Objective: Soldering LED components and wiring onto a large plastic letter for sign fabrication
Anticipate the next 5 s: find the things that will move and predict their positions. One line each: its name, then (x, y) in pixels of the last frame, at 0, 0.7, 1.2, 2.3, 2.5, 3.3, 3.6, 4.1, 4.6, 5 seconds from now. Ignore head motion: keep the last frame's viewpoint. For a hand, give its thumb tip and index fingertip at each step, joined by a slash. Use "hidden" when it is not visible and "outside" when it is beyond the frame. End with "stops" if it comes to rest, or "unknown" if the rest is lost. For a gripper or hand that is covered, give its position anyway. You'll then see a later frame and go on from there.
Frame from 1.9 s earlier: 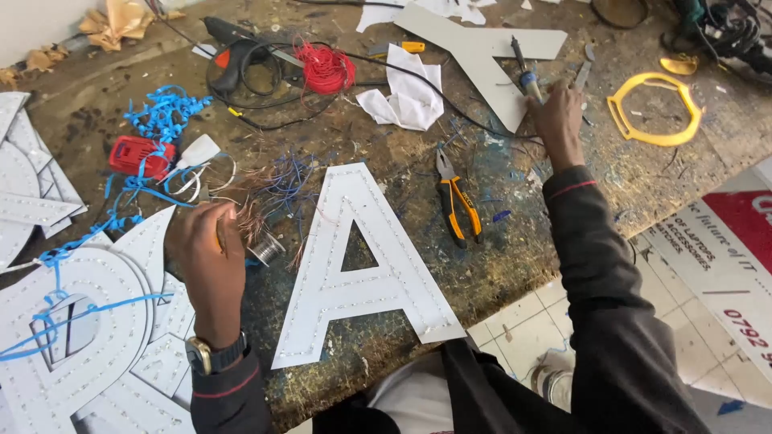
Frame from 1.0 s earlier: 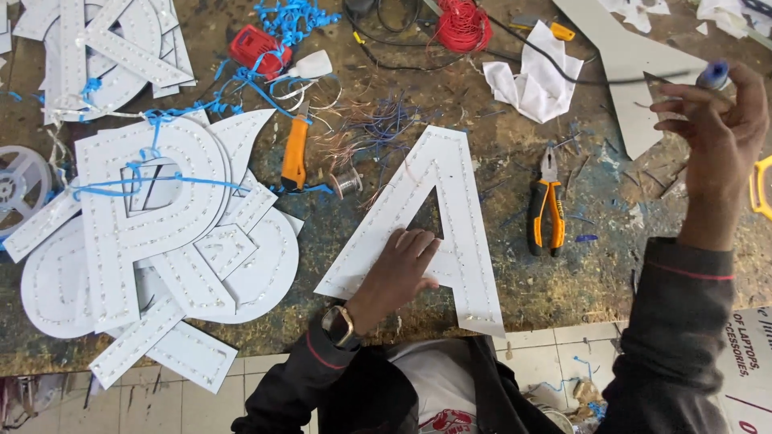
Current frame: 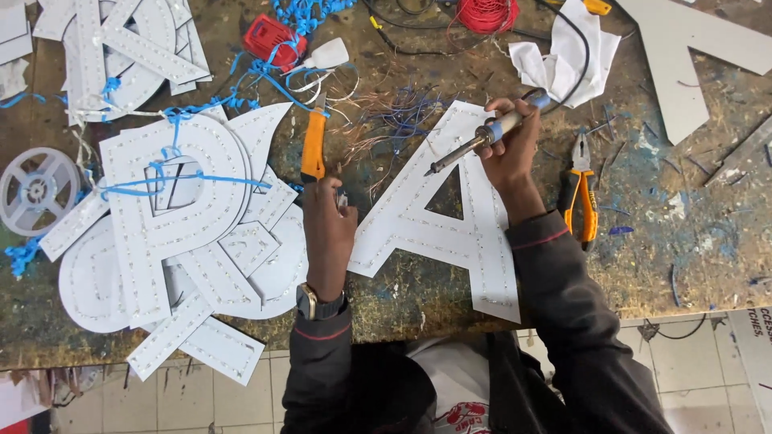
blue soldering iron: (492, 133) (490, 137) (485, 157) (506, 249) (496, 249) (575, 205) (534, 204) (437, 176) (434, 181) (432, 182)
left hand: (343, 210)/(340, 186) (363, 223)/(361, 214) (339, 207)/(347, 227) (345, 242)/(349, 212) (340, 231)/(340, 202) (347, 238)/(348, 239) (354, 240)/(349, 241) (355, 238)/(351, 238) (369, 236)/(362, 236) (369, 235)/(363, 233)
right hand: (517, 102)/(486, 105) (500, 109)/(491, 124) (493, 134)/(482, 145) (530, 237)/(510, 239) (513, 244)/(497, 244) (599, 186)/(585, 190) (543, 180)/(544, 192) (433, 159)/(443, 172) (429, 168)/(438, 178) (429, 170)/(435, 178)

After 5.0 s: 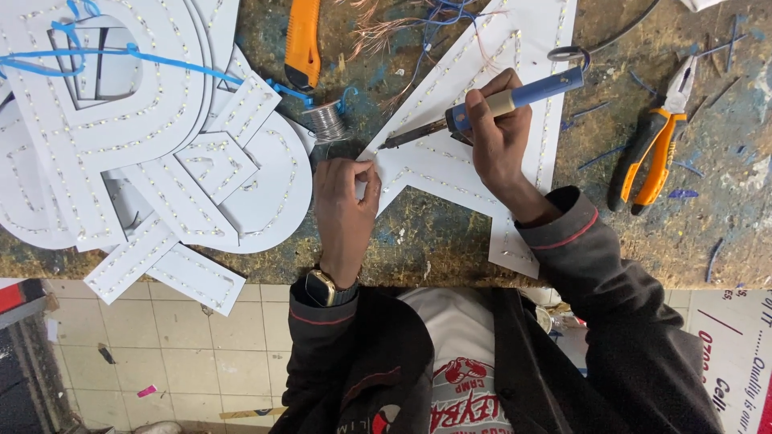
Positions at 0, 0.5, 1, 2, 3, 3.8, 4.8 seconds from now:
blue soldering iron: (473, 113) (473, 115) (472, 116) (473, 133) (474, 128) (477, 123) (478, 121)
right hand: (474, 96)/(477, 105) (472, 101)/(478, 109) (470, 101)/(477, 107) (462, 130)/(477, 124) (467, 121)/(479, 121) (471, 117)/(481, 115) (474, 112)/(482, 114)

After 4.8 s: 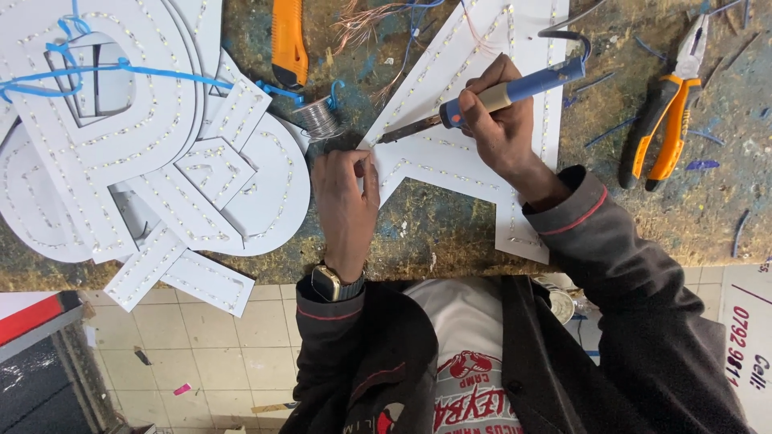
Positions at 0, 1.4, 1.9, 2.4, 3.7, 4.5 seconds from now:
blue soldering iron: (470, 106) (472, 142) (471, 149) (544, 61) (478, 128) (477, 130)
left hand: (371, 160)/(365, 158) (363, 161)/(365, 162) (356, 164)/(357, 162) (367, 174)/(366, 167) (375, 186)/(372, 193) (377, 186)/(374, 193)
right hand: (464, 97)/(475, 98) (451, 157)/(462, 155) (455, 156)/(469, 141) (560, 55)/(547, 52) (474, 112)/(482, 122) (474, 114)/(474, 123)

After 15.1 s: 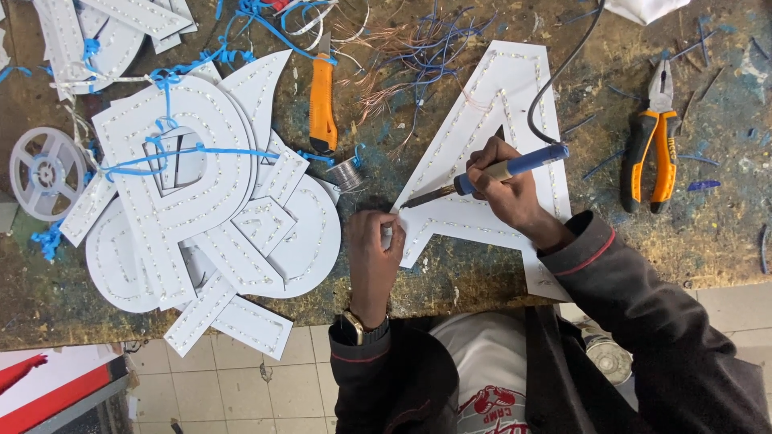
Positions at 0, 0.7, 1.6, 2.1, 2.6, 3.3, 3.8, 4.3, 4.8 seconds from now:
right hand: (471, 171)/(477, 172) (473, 171)/(479, 171) (475, 169)/(480, 169) (474, 169)/(479, 170) (471, 170)/(477, 170) (472, 171)/(477, 172) (471, 170)/(477, 171) (471, 174)/(478, 174) (477, 189)/(478, 192)

